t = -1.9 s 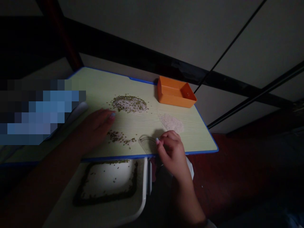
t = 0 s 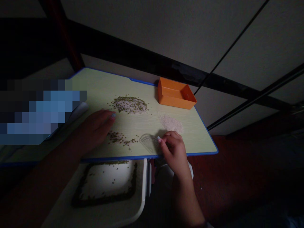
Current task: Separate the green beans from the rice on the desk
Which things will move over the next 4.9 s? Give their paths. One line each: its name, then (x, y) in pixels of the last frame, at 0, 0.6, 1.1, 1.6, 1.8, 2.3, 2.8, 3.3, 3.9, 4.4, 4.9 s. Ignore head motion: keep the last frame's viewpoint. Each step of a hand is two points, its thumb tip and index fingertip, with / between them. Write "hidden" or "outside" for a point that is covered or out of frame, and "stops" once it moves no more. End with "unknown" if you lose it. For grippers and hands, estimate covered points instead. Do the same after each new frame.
clear plastic protractor: (150, 143) (148, 143) (146, 142) (161, 136) (165, 136) (134, 147) (135, 135) (137, 130) (124, 127) (125, 138) (146, 132)
left hand: (113, 117)/(117, 115) (114, 117)/(117, 114) (114, 117)/(117, 115) (113, 117)/(115, 114) (113, 116)/(114, 113) (113, 117)/(115, 114) (113, 117)/(115, 114) (113, 117)/(115, 114) (107, 113)/(113, 111) (108, 115)/(115, 113) (110, 115)/(114, 113)
right hand: (160, 140)/(161, 148) (157, 140)/(159, 149) (154, 138)/(155, 145) (168, 133)/(168, 139) (171, 132)/(171, 139) (142, 143)/(145, 146) (143, 131)/(146, 135) (143, 127)/(145, 132) (126, 124)/(132, 128) (132, 134)/(132, 136) (160, 129)/(157, 134)

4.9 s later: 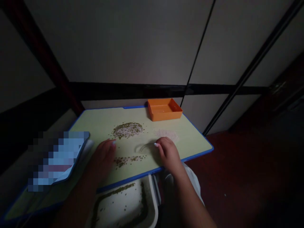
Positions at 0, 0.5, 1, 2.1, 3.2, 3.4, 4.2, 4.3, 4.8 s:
clear plastic protractor: (145, 149) (154, 150) (150, 155) stops
right hand: (156, 144)/(155, 148) (159, 146)/(161, 148) (155, 149)/(158, 153) (157, 149)/(161, 155) (156, 149)/(159, 155) (156, 149)/(159, 155) (155, 150)/(158, 155) stops

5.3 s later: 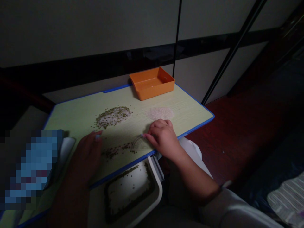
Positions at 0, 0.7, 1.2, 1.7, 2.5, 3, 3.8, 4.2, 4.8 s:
clear plastic protractor: (140, 142) (138, 146) (137, 143) (131, 144) (129, 146) (128, 148) (128, 149) (127, 150) (126, 155)
right hand: (143, 134)/(149, 138) (141, 138)/(146, 141) (141, 137)/(147, 139) (134, 136)/(140, 139) (132, 137)/(138, 139) (132, 136)/(137, 139) (130, 138)/(136, 140) (130, 140)/(136, 141) (129, 143)/(134, 146)

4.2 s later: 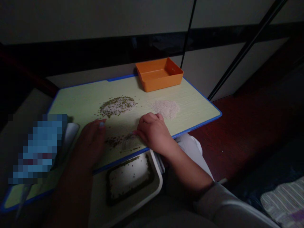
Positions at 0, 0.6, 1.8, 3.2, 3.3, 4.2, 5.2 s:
clear plastic protractor: (130, 141) (129, 145) (124, 149) (144, 131) (141, 131) (139, 131) (132, 134)
right hand: (134, 130)/(139, 132) (133, 134)/(137, 137) (128, 138)/(132, 141) (150, 123)/(153, 130) (147, 125)/(150, 131) (145, 123)/(148, 130) (138, 127)/(143, 133)

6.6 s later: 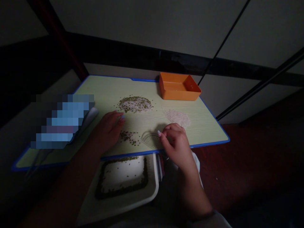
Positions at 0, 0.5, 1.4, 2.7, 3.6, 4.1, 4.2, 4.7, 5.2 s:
clear plastic protractor: (152, 139) (149, 141) (149, 140) (151, 137) (149, 136) (149, 133) (149, 133) (152, 130) (170, 126)
right hand: (160, 134)/(162, 142) (157, 136)/(159, 144) (157, 136)/(160, 144) (159, 132)/(161, 139) (157, 130)/(159, 137) (157, 128)/(159, 134) (156, 129)/(158, 134) (159, 125)/(160, 131) (177, 122)/(177, 127)

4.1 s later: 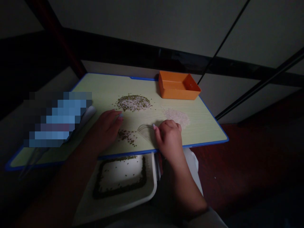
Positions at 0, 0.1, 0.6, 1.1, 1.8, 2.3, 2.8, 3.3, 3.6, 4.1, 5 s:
clear plastic protractor: (147, 132) (147, 132) (150, 129) (168, 125) (183, 123) (182, 122) (136, 142) (131, 134) (140, 130) (150, 124) (142, 113)
small batch of green beans and rice: (126, 136) (126, 136) (126, 136) (126, 136) (126, 136) (126, 136) (126, 136) (125, 136) (130, 132) stops
left hand: (121, 117)/(123, 114) (120, 117)/(123, 114) (121, 118)/(123, 114) (121, 118)/(123, 114) (120, 117)/(122, 114) (120, 117)/(121, 114) (117, 114)/(121, 112) (112, 113)/(119, 112) (114, 114)/(119, 112) (112, 114)/(118, 112) (82, 108)/(113, 109)
right hand: (155, 127)/(157, 133) (155, 128)/(156, 133) (158, 124)/(159, 130) (176, 121)/(176, 126) (193, 118)/(191, 126) (195, 121)/(192, 128) (142, 140)/(146, 147) (132, 132)/(137, 135) (147, 125)/(151, 130) (162, 120)/(162, 126) (150, 109)/(152, 113)

